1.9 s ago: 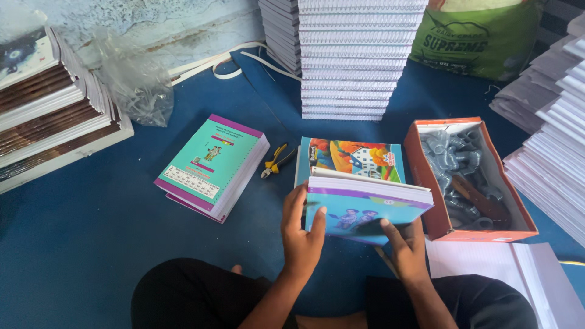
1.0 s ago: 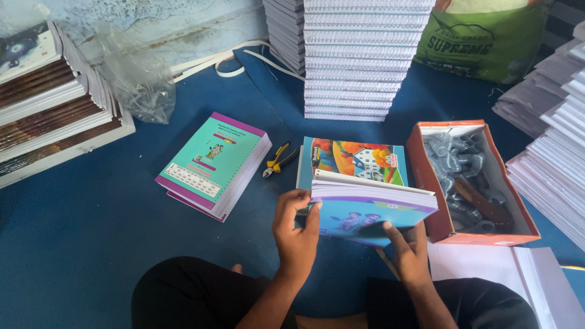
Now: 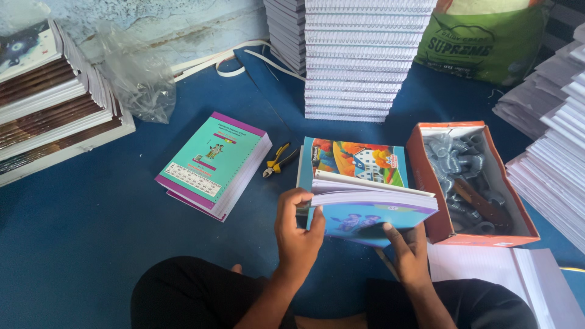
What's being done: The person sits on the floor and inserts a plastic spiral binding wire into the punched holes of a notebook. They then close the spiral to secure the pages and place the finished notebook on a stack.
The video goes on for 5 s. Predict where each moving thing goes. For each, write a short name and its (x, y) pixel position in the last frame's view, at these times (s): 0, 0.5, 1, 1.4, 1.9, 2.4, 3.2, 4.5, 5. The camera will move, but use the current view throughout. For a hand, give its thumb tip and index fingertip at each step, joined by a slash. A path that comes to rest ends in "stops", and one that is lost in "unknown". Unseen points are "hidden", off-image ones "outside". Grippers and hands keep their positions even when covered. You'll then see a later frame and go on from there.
left hand: (320, 209)/(310, 194) (304, 206)/(310, 197) (311, 183)/(310, 166) (316, 180)/(318, 172) (304, 194)/(319, 168) (315, 197)/(316, 169) (315, 179)/(319, 175) (329, 210)/(320, 189) (324, 205)/(315, 189)

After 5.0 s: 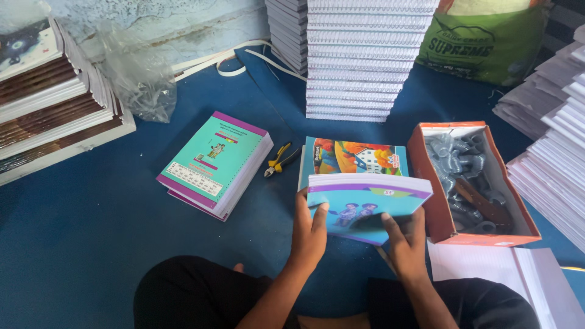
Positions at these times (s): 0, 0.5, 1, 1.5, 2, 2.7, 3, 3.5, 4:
teal and purple punched notebook with two cartoon students: (364, 209) (364, 210) (365, 208) (363, 210) (363, 210) (333, 178) (333, 176) (338, 181) (364, 203)
left hand: (325, 205)/(316, 189) (325, 206)/(315, 186) (325, 206)/(317, 187) (333, 212)/(316, 185) (333, 211)/(325, 197) (300, 190)/(294, 173) (296, 189)/(293, 174) (296, 188)/(295, 176) (282, 172)/(299, 176)
right hand: (385, 217)/(398, 199) (389, 215)/(397, 199) (390, 216)/(399, 200) (384, 216)/(399, 196) (383, 217)/(395, 197) (402, 225)/(396, 203) (387, 227)/(385, 202) (380, 212)/(385, 198) (417, 213)/(411, 195)

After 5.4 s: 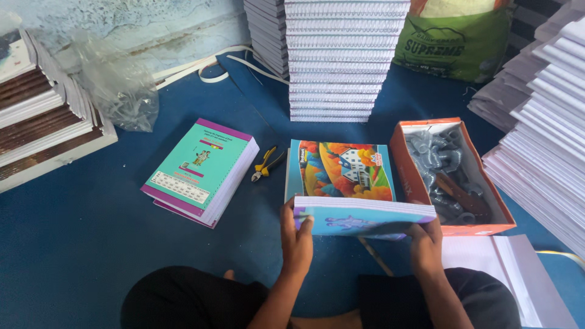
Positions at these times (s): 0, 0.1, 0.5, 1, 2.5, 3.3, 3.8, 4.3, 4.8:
teal and purple punched notebook with two cartoon students: (363, 218) (362, 216) (362, 216) (362, 215) (360, 211) (354, 213) (350, 184) (345, 181) (344, 181)
left hand: (311, 220)/(299, 197) (312, 218)/(300, 196) (316, 216)/(302, 198) (316, 219)/(302, 197) (311, 218)/(301, 200) (309, 205)/(299, 188) (305, 176)/(302, 165) (303, 172)/(293, 159) (302, 172)/(291, 159)
right hand: (412, 228)/(411, 208) (410, 227)/(408, 209) (409, 227)/(406, 210) (405, 229)/(402, 215) (397, 225)/(403, 208) (404, 217)/(410, 193) (393, 180)/(404, 161) (385, 175)/(401, 158) (384, 176)/(396, 164)

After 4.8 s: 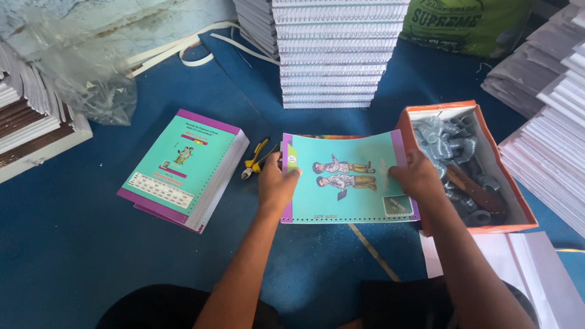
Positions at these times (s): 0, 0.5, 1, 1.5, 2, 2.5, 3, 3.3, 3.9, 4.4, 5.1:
clear plastic spiral binding coil: hidden hidden hidden hidden hidden hidden hidden (484, 196) (354, 272) (349, 256) (342, 257)
left hand: (298, 169)/(286, 154) (299, 172)/(295, 154) (303, 172)/(299, 161) (309, 165)/(296, 150) (317, 174)/(310, 159) (304, 218)/(302, 200) (312, 224)/(313, 207) (319, 225)/(319, 207) (356, 276)/(361, 255) (365, 265)/(361, 247) (354, 267)/(352, 251)
right hand: (393, 171)/(406, 156) (389, 173)/(411, 154) (387, 172)/(387, 167) (403, 168)/(396, 160) (471, 185)/(474, 178) (442, 209)/(438, 190) (441, 198)/(451, 180) (504, 197)/(505, 192) (372, 272)/(365, 255) (372, 269)/(365, 247) (368, 261)/(356, 256)

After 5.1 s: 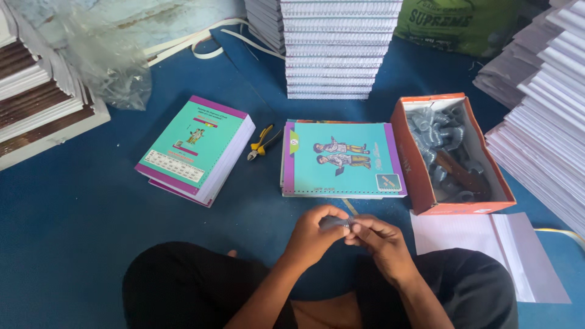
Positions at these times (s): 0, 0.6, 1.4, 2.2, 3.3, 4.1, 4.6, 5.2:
clear plastic spiral binding coil: (336, 223) (342, 221) (339, 218) (308, 177) (340, 204) (350, 208) (359, 207) (334, 178)
left hand: (346, 229)/(345, 217) (340, 220)/(342, 213) (324, 215)/(333, 222) (251, 170)/(254, 182) (338, 216)/(341, 217) (332, 215)/(319, 207) (318, 217)/(328, 221) (260, 175)/(265, 179)
right hand: (359, 228)/(349, 224) (359, 227)/(350, 226) (412, 208)/(405, 213) (460, 168)/(460, 172) (356, 213)/(351, 203) (392, 198)/(384, 201) (409, 186)/(398, 190) (431, 173)/(418, 175)

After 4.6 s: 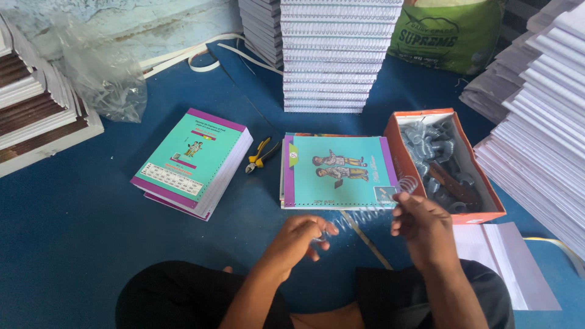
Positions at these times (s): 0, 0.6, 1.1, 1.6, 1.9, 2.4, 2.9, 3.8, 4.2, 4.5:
clear plastic spiral binding coil: (358, 218) (333, 190) (330, 178) (336, 188) (349, 201) (339, 200) (346, 213) (363, 211) (366, 211) (361, 209)
left hand: (319, 229)/(328, 232) (260, 187)/(265, 191) (172, 187)/(173, 193) (273, 187)/(279, 192) (326, 209)/(333, 221) (335, 221)/(335, 219) (342, 237)/(345, 230) (338, 231)/(326, 224) (333, 226)/(337, 228) (320, 212)/(325, 222)
right hand: (405, 197)/(395, 201) (425, 185)/(414, 186) (510, 179)/(503, 180) (418, 172)/(408, 172) (376, 177)/(369, 180) (366, 213)/(364, 208) (353, 223)/(347, 223) (410, 191)/(399, 193) (415, 184)/(408, 189) (398, 190)/(393, 196)

